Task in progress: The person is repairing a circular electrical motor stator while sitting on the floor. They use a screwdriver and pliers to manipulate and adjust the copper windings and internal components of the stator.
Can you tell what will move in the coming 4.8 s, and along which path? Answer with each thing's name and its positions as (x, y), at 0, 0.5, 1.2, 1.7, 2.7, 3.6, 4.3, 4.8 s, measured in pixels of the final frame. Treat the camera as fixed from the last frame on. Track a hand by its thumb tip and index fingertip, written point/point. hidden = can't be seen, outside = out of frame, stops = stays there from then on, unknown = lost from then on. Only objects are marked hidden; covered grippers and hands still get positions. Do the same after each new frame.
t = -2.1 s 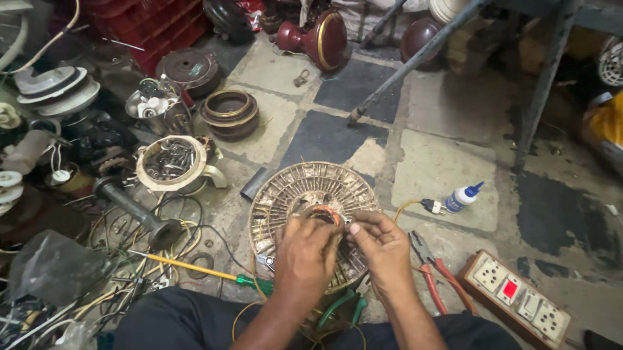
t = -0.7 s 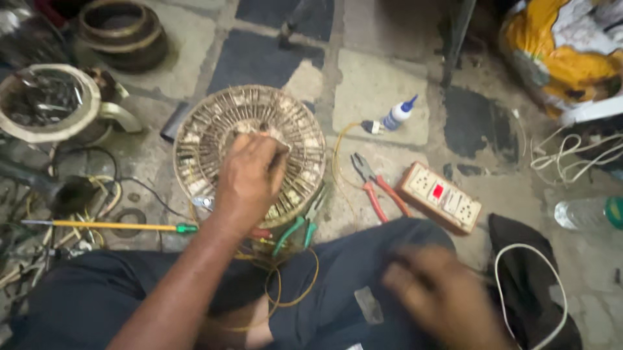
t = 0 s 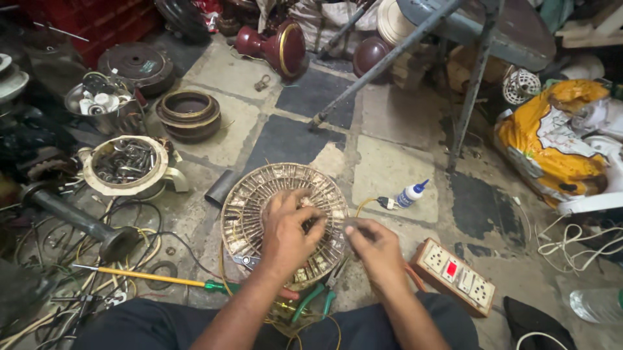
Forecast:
small sandpaper piece: (352, 226) (336, 218) (339, 225) (355, 229) (378, 209) (344, 220) (350, 222) (342, 224)
right hand: (349, 231)/(347, 226) (333, 222)/(333, 217) (329, 221)/(331, 218) (353, 216)/(351, 216) (376, 214)/(369, 206) (334, 223)/(337, 203) (339, 223)/(340, 209) (331, 225)/(331, 214)

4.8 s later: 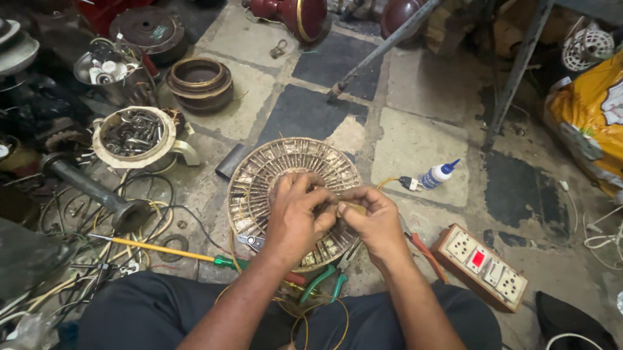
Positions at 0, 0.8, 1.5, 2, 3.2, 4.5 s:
small sandpaper piece: (353, 208) (360, 210) (348, 208) (360, 209) (389, 206) (353, 211)
right hand: (342, 208)/(343, 197) (346, 208)/(350, 197) (348, 203)/(349, 189) (348, 209)/(350, 197) (375, 205)/(375, 198) (349, 210)/(344, 209)

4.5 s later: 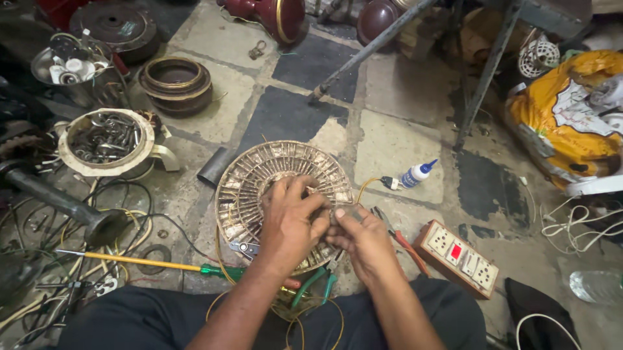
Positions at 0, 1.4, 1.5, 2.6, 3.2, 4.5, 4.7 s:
small sandpaper piece: (346, 213) (354, 215) (338, 212) (347, 230) (341, 227) (348, 212) (374, 218)
right hand: (342, 212)/(337, 211) (353, 219)/(351, 210) (340, 214)/(338, 204) (355, 228)/(348, 217) (348, 226)/(340, 223) (341, 211)/(337, 208) (370, 215)/(363, 212)

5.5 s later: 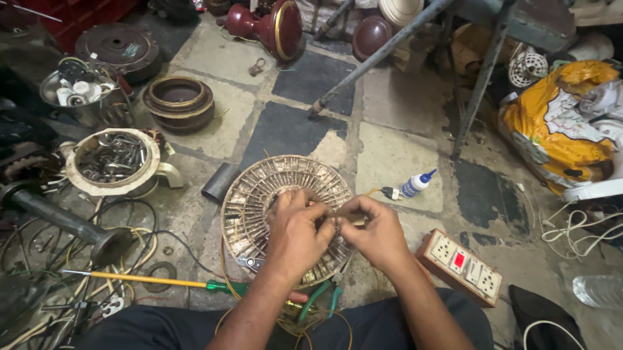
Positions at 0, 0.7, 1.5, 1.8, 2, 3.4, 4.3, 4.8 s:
small sandpaper piece: (350, 220) (360, 216) (350, 223) (392, 230) (392, 233) (351, 246) (353, 247) (341, 242)
copper-wound motor stator: (297, 210) (296, 210) (299, 210) (302, 211) (310, 221) (315, 217) (305, 217) (306, 215)
left hand: (331, 222)/(329, 215) (331, 223)/(330, 218) (332, 224)/(331, 218) (331, 226)/(329, 213) (331, 235)/(320, 201) (325, 244)/(332, 229) stops
right hand: (340, 221)/(341, 213) (351, 216)/(355, 206) (344, 226)/(345, 221) (381, 228)/(381, 225) (382, 233)/(382, 231) (352, 248)/(347, 231) (342, 244)/(339, 236) (347, 239)/(343, 237)

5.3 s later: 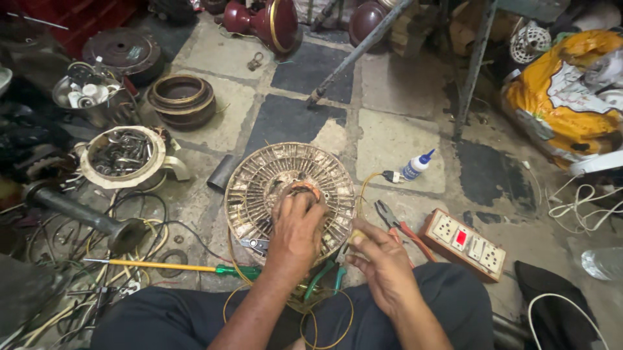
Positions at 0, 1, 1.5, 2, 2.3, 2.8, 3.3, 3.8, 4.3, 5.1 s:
small sandpaper piece: (356, 236) (335, 218) (334, 219) (336, 225) (371, 227) (347, 221) (347, 225) (338, 218) (351, 232) (371, 229)
right hand: (362, 237)/(354, 226) (337, 218)/(338, 209) (341, 219)/(341, 211) (344, 225)/(341, 217) (364, 226)/(364, 215) (342, 219)/(344, 208) (338, 224)/(341, 213) (343, 217)/(343, 209) (360, 237)/(354, 227) (359, 226)/(359, 220)

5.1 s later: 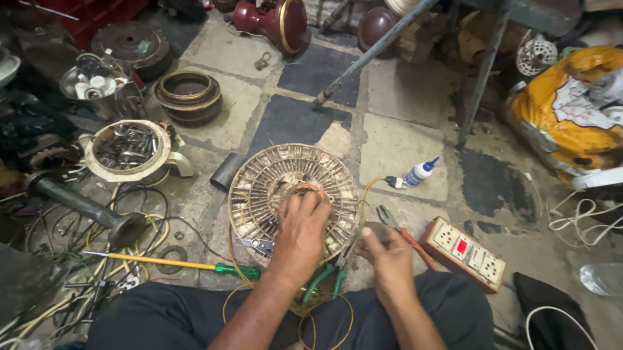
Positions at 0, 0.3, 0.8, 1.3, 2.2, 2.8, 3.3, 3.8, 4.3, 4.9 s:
small sandpaper piece: (375, 233) (346, 226) (350, 222) (368, 233) (342, 225) (394, 235) (345, 225) (380, 238) (359, 242) (370, 244)
right hand: (363, 230)/(363, 224) (338, 227)/(341, 217) (342, 225)/(345, 215) (354, 230)/(356, 224) (339, 232)/(336, 219) (389, 234)/(386, 228) (343, 232)/(342, 219) (377, 242)/(372, 225) (350, 242)/(352, 235) (367, 237)/(366, 229)

